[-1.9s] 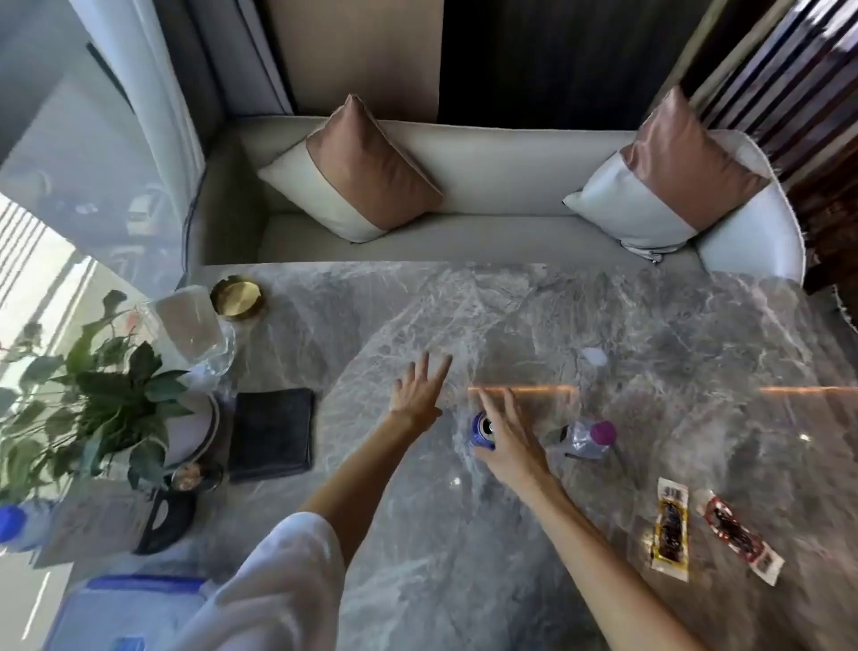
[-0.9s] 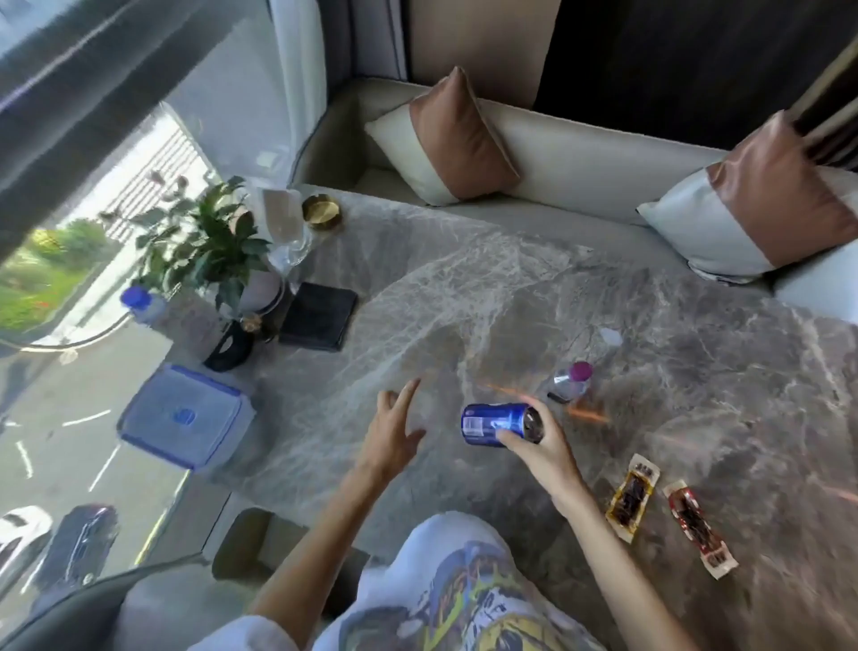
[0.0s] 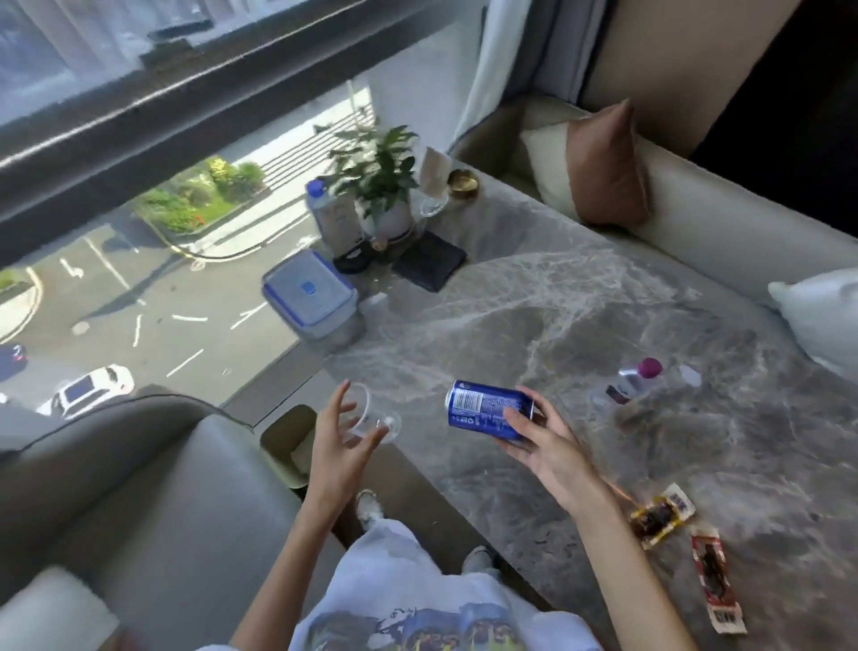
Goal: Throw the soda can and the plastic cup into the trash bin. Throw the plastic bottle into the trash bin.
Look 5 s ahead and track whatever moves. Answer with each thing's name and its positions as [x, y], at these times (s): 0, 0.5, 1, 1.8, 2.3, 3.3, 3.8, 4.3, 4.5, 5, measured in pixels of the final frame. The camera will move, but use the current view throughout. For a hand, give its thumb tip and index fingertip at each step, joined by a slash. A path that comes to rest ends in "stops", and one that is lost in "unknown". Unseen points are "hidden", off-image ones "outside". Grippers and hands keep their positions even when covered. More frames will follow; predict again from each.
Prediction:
blue soda can: [489, 411] [316, 390] [319, 420] [326, 441] [322, 464] stops
clear plastic cup: [369, 416] [213, 427] [252, 443] [292, 447] hidden hidden hidden hidden hidden hidden
left hand: [386, 426]/[349, 380] [230, 428]/[194, 412] [261, 439]/[235, 439] [295, 453]/[279, 446] [271, 447]/[273, 443] [422, 439]/[425, 403] [600, 431]/[624, 401] [649, 375]/[673, 354] [649, 380]/[672, 357] [641, 384]/[656, 370]
right hand: [507, 416]/[513, 391] [305, 385]/[319, 373] [294, 406]/[310, 413] [301, 434]/[318, 432] [292, 438]/[295, 426] [475, 466]/[491, 448] [646, 518]/[657, 508] [637, 448]/[665, 440] [629, 431]/[654, 420] [622, 416]/[629, 396]

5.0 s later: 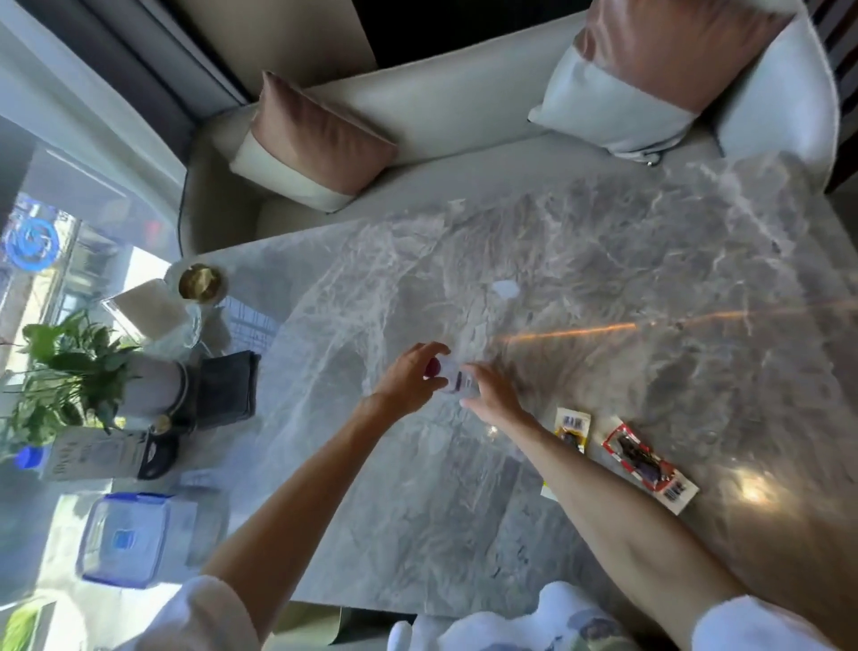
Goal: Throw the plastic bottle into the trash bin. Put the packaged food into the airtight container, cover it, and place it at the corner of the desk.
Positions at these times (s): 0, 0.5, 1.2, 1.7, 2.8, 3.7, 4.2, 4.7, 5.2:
clear plastic bottle with purple cap: [453, 377] [368, 419] outside outside [317, 596] [335, 574] stops
left hand: [441, 379]/[445, 350] [323, 424]/[325, 429] outside outside [299, 598]/[310, 607] [273, 637]/[281, 636] outside [264, 604]/[270, 593] [210, 536]/[218, 532]
right hand: [464, 403]/[460, 373] [404, 402]/[405, 385] outside outside [305, 601]/[314, 601] [288, 614]/[287, 603] outside [379, 588]/[382, 539] [338, 537]/[356, 497]

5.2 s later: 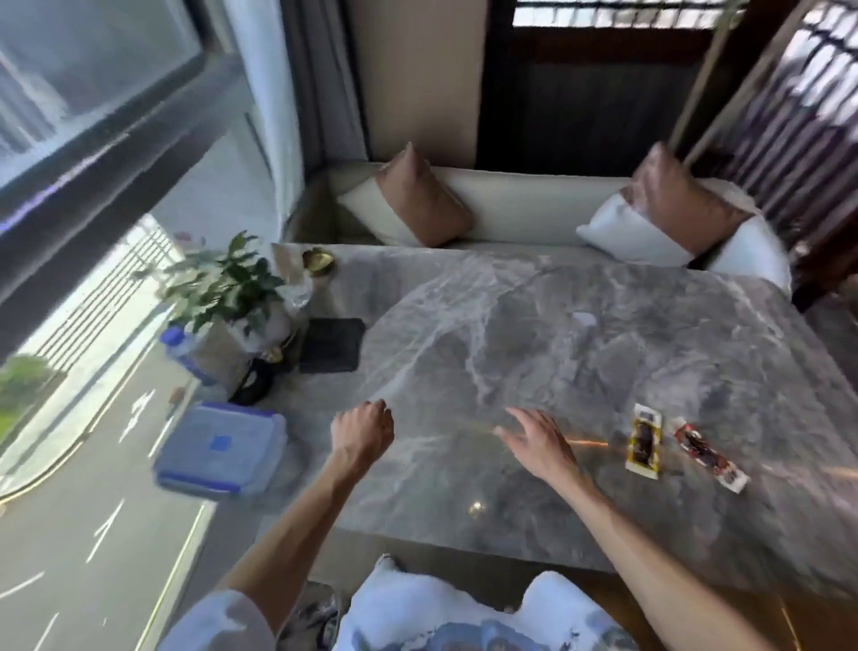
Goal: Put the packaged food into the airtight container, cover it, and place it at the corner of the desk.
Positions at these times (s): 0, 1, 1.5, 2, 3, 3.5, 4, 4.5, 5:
clear container with blue latches: [227, 452] [236, 458] [416, 445] [538, 464] [526, 452] [522, 455] [529, 450] [544, 454] [494, 435]
clear lid with blue rim and label: [220, 444] [231, 447] [414, 435] [539, 455] [528, 443] [524, 447] [532, 441] [553, 443] [626, 473]
left hand: [385, 413]/[380, 418] [202, 466]/[208, 474] [380, 441]/[376, 440] [505, 448]/[501, 454] [489, 438]/[495, 444] [482, 449]/[470, 447] [488, 438]/[494, 435] [513, 407]/[514, 421] [480, 452]/[447, 431]
right hand: [499, 432]/[507, 411] [242, 424]/[261, 404] [453, 441]/[454, 429] [589, 472]/[587, 473] [575, 440]/[562, 455] [577, 433]/[574, 437] [564, 435]/[561, 434] [588, 438]/[588, 432] [665, 476]/[661, 472]

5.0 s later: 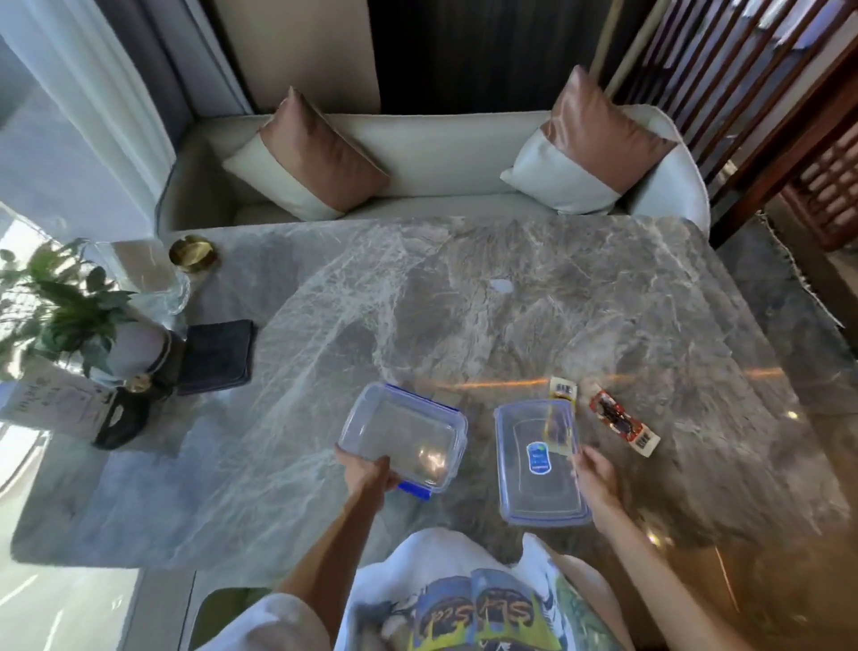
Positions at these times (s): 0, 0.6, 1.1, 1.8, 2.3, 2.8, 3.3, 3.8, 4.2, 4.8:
clear container with blue latches: [404, 438] [382, 449] stops
clear lid with blue rim and label: [539, 459] [474, 444] stops
yellow snack packet: [560, 413] [560, 413] [560, 413] [560, 413] [562, 412] [574, 425] [490, 402] [382, 411] [330, 436] [371, 437]
red snack packet: [622, 421] [622, 421] [622, 421] [620, 420] [614, 417] [629, 461] [506, 395] [398, 408] [344, 419] [386, 440]
left hand: [382, 466]/[348, 446] [377, 473]/[343, 484] [343, 472]/[323, 460] [543, 406]/[535, 408] [562, 425]/[539, 415] [570, 440]/[578, 441] [501, 416]/[510, 408] [400, 435]/[400, 418] [318, 443]/[338, 407] [344, 441]/[351, 431]
right hand: [575, 460]/[573, 453] [503, 445]/[510, 436] [492, 469]/[510, 434] [640, 403]/[638, 398] [624, 426]/[637, 421] [628, 466]/[644, 467] [512, 400]/[516, 395] [399, 412]/[406, 412] [353, 395]/[352, 388] [411, 435]/[409, 435]

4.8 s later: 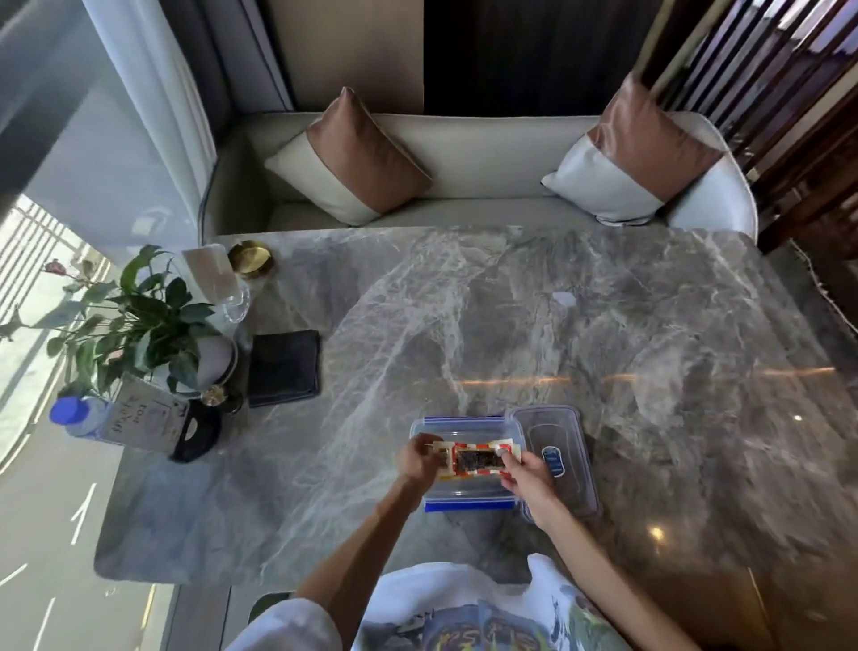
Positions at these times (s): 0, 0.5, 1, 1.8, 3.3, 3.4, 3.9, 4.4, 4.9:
clear lid with blue rim and label: [552, 460] [552, 460] [552, 460] [552, 460] [552, 460] [552, 460] [552, 460] [553, 460] [585, 433]
yellow snack packet: [463, 456] [466, 462] [459, 455] [450, 453] hidden hidden [433, 457] stops
left hand: [437, 461]/[440, 450] [451, 460]/[452, 460] [452, 455]/[449, 454] [454, 468]/[436, 446] [453, 468]/[447, 449] [455, 469]/[451, 451] [520, 427]/[520, 413] [544, 429]/[538, 404] [552, 399]/[545, 384]
right hand: [502, 455]/[498, 454] [494, 460]/[499, 450] [492, 460]/[485, 448] [490, 466]/[497, 450] [496, 466]/[494, 457] [494, 464]/[492, 453] [593, 490]/[584, 491] [595, 518]/[597, 512] [633, 466]/[642, 448]

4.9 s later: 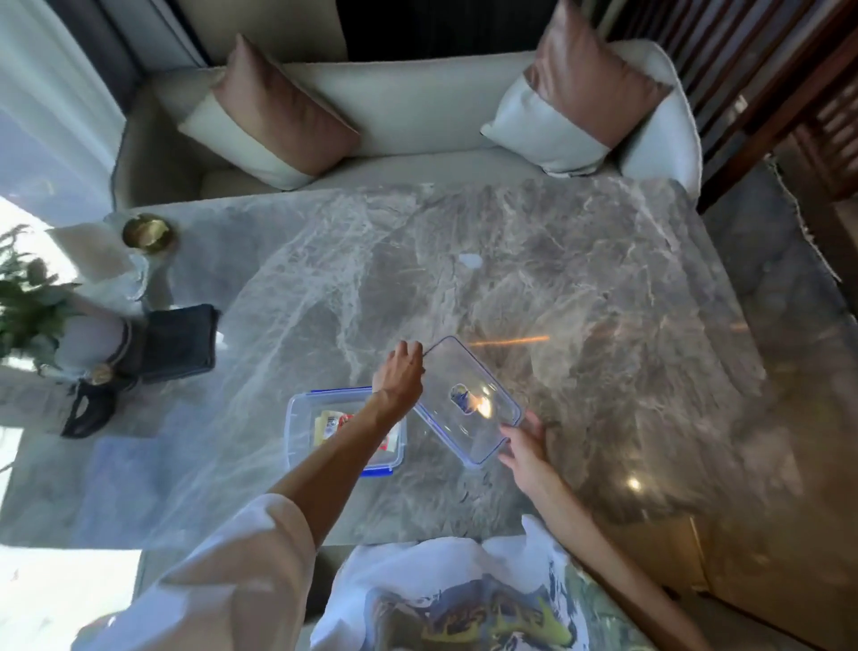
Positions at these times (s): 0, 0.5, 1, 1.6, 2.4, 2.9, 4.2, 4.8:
clear container with blue latches: [345, 432] [345, 432] [345, 432] [345, 432] [350, 441] [353, 441] [363, 442] [364, 441]
clear lid with blue rim and label: [463, 400] [361, 411] [339, 433] [342, 431] [346, 436] [350, 435] [358, 437] [358, 437]
red snack packet: [343, 427] [343, 427] [343, 427] [343, 427] [358, 434] [357, 436] [367, 443] [367, 443]
left hand: [417, 368]/[415, 352] [292, 429]/[286, 424] [279, 459]/[267, 455] [276, 455]/[270, 450] [283, 459]/[278, 444] [318, 463]/[331, 480] [329, 438]/[324, 444] [330, 437]/[324, 441]
right hand: [497, 432]/[516, 413] [413, 410]/[420, 381] [386, 435]/[396, 411] [376, 429]/[398, 406] [380, 436]/[406, 396] [355, 412]/[372, 376] [370, 447]/[403, 442] [370, 449]/[417, 422]

